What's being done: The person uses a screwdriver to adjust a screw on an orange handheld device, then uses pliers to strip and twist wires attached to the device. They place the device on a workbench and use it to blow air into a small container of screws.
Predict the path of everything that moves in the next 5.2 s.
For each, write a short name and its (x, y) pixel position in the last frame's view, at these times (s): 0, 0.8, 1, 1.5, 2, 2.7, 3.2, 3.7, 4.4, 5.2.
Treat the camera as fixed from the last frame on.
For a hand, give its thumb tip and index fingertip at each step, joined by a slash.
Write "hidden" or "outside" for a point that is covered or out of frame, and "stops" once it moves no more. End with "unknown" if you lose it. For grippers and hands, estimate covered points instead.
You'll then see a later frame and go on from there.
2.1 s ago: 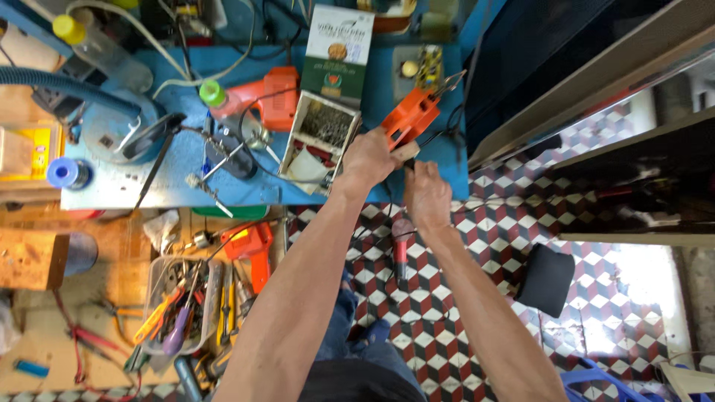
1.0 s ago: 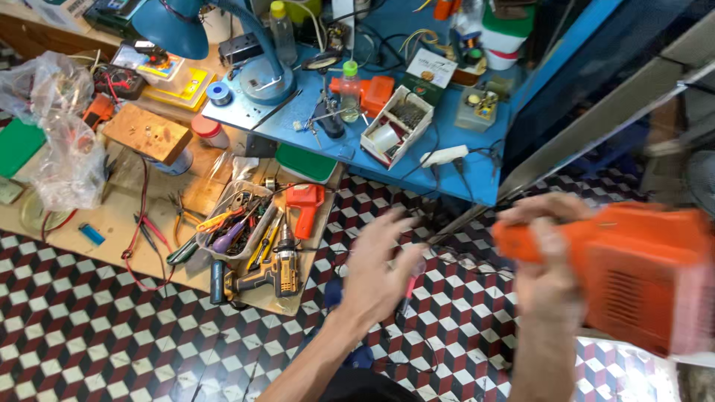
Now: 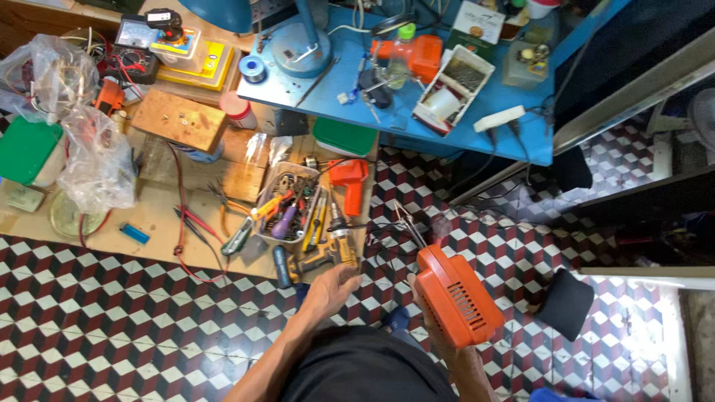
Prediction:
orange soldering gun: (456, 295) (475, 275) (504, 264) (520, 246) (540, 233) (427, 236) (378, 235) (334, 201) (295, 105) (299, 104)
small white box of screws and scraps: (454, 89) (454, 89) (454, 89) (482, 66) (497, 56) (180, 150) (155, 137) (205, 72) (222, 68) (220, 64)
left hand: (356, 280)/(350, 271) (414, 142)/(406, 123) (460, 123)/(436, 85) (473, 118)/(442, 61) (482, 112)/(456, 49) (225, 186)/(142, 176) (206, 199)/(158, 142) (260, 140)/(226, 80) (279, 128)/(243, 69) (283, 125)/(244, 68)
right hand: (428, 331)/(432, 326) (451, 284)/(455, 285) (477, 245)/(480, 246) (483, 213)/(487, 216) (480, 206)/(483, 209) (410, 205)/(415, 208) (355, 217)/(360, 225) (294, 197)/(299, 207) (263, 117)/(273, 129) (269, 117)/(279, 128)

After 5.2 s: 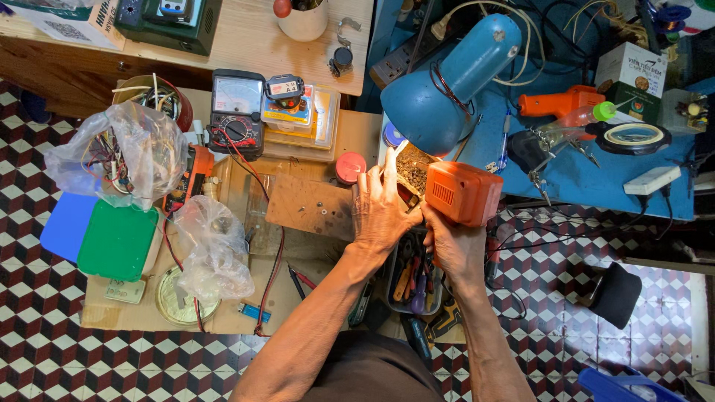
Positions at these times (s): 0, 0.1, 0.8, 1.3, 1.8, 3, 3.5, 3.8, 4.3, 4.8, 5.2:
orange soldering gun: (461, 193) (461, 193) (470, 200) (470, 201) (481, 226) (475, 224) (471, 219) (477, 223) stops
right hand: (426, 207)/(428, 213) (427, 208)/(428, 214) (432, 211)/(434, 211) (431, 211)/(433, 212) (438, 236)/(442, 232) (433, 238)/(441, 230) (433, 229)/(438, 224) (436, 239)/(442, 231) stops

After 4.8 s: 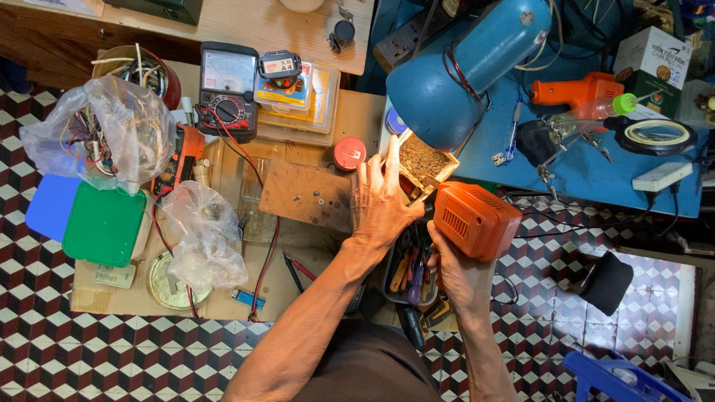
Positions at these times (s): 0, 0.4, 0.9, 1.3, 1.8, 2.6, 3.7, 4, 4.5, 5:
orange soldering gun: (476, 220) (475, 220) (491, 230) (541, 295) (484, 315) (456, 322) (426, 321) (433, 324) (445, 316) (469, 307)
small white box of screws and scraps: (420, 166) (420, 168) (423, 169) (408, 225) (295, 279) (250, 213) stops
left hand: (417, 203)/(390, 134) (417, 203)/(390, 135) (423, 198)/(393, 132) (414, 272)/(369, 198) (288, 312)/(278, 255) (274, 227)/(220, 204) (248, 223)/(203, 207) (249, 220)/(205, 207) (244, 217)/(204, 203) (342, 237)/(337, 240)
right hand: (434, 232)/(439, 226) (433, 232)/(440, 225) (448, 241)/(470, 223) (484, 281)/(492, 263) (437, 310)/(441, 295) (411, 318)/(416, 306) (409, 307)/(416, 284) (415, 310)/(422, 288) (416, 329)/(422, 313) (440, 308)/(446, 295)

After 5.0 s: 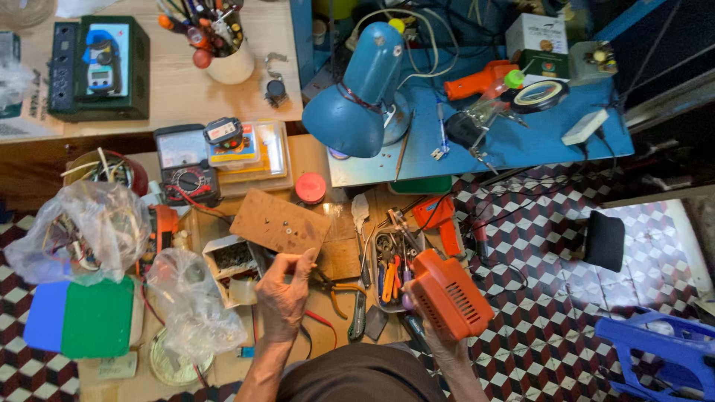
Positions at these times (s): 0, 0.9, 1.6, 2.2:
orange soldering gun: (447, 294) (423, 268) (463, 304) (449, 284)
blue spool of solder wire: (338, 152) (338, 152) (347, 138) (332, 294)
left hand: (308, 256)/(305, 261) (213, 374)/(222, 380) (355, 156)/(342, 121) (323, 281)/(333, 273)
right hand: (422, 302)/(424, 289) (382, 285)/(384, 266) (423, 279)/(438, 258) (413, 272)/(422, 250)

